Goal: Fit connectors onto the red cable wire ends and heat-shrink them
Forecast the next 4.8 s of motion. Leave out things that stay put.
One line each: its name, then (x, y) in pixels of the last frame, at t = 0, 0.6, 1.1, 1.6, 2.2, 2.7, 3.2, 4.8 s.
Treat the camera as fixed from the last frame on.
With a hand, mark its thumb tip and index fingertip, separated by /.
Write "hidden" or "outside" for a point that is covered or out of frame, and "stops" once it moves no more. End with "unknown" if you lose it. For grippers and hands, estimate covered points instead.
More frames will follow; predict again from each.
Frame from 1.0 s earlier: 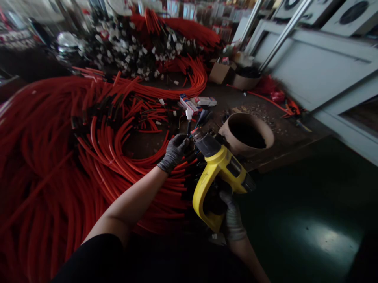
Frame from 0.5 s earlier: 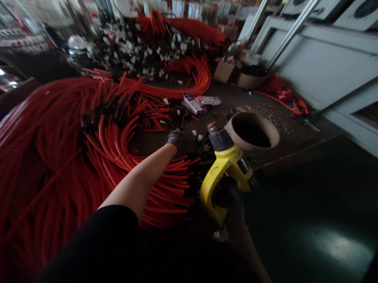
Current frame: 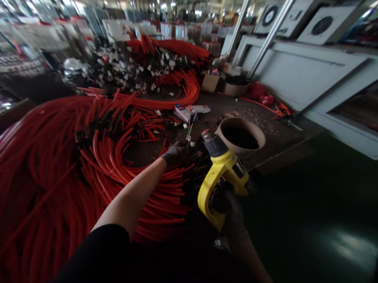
yellow heat gun: (223, 171) (226, 168) (225, 171) (243, 167) (256, 165) (222, 169) (224, 165) hidden
red cable with wire ends and connectors: hidden (196, 142) (195, 141) (204, 149) (203, 149) hidden hidden hidden
red cable with wire ends and connectors: hidden hidden hidden hidden hidden (185, 130) (195, 134) (192, 137)
right hand: (223, 187)/(221, 184) (225, 186)/(222, 182) (226, 192)/(222, 188) (241, 181)/(238, 181) (251, 180)/(250, 179) (222, 189)/(219, 187) (223, 186)/(217, 182) unknown

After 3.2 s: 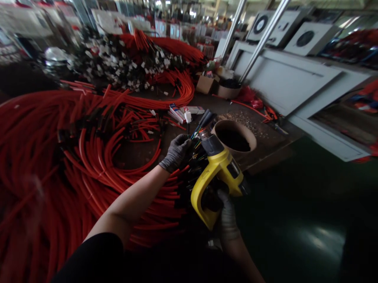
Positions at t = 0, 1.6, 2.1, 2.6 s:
left hand: (196, 141)/(188, 142) (188, 148)/(185, 141) (187, 150)/(187, 144) unknown

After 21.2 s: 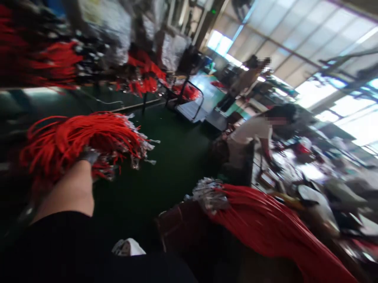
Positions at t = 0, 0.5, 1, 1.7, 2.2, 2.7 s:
coiled bundle of red cables: hidden (142, 171) (210, 191) (210, 191) (210, 191) hidden
small red, white and blue boxes: hidden hidden outside outside outside (294, 270)

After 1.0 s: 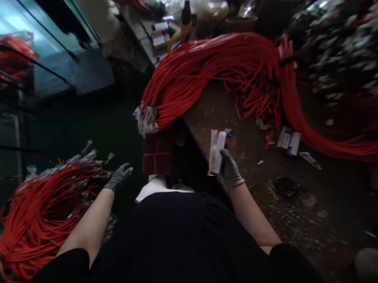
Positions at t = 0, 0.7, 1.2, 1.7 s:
small red, white and blue boxes: (219, 151) (186, 129) (183, 105) (191, 96)
left hand: (132, 168)/(130, 164) (178, 129)/(181, 127) (174, 114)/(177, 107) (195, 96)/(192, 97)
right hand: (221, 149)/(219, 145) (183, 133)/(185, 123) (179, 113)/(180, 105) (200, 103)/(193, 102)

